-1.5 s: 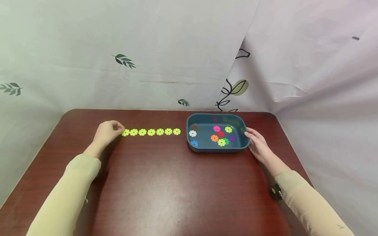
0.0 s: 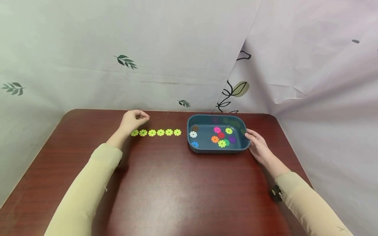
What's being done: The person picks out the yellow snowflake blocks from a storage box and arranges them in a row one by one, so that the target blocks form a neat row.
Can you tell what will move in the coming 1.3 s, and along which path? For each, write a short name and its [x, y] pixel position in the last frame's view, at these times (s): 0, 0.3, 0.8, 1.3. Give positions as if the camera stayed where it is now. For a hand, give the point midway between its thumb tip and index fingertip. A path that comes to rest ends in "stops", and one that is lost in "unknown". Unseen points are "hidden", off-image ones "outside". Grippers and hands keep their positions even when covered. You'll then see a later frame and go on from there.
left hand: [144, 118] [158, 115] [182, 117] [201, 123]

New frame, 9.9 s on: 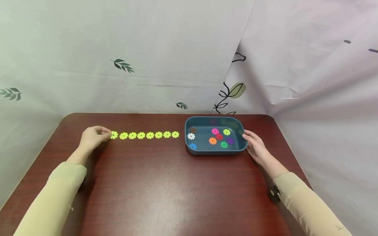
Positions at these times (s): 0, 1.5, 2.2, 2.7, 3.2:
left hand: [105, 134] [106, 130] [133, 114] [162, 112] [186, 112]

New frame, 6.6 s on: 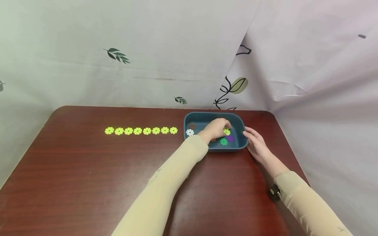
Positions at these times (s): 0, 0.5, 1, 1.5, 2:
yellow snowflake block: [227, 132] [227, 132] [227, 134] [227, 130] [220, 127]
left hand: [228, 132] [228, 132] [228, 132] [228, 129] [221, 125]

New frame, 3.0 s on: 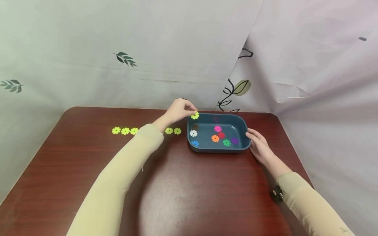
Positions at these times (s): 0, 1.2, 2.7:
yellow snowflake block: [195, 115] [135, 119] [107, 129]
left hand: [194, 112] [130, 116] [99, 127]

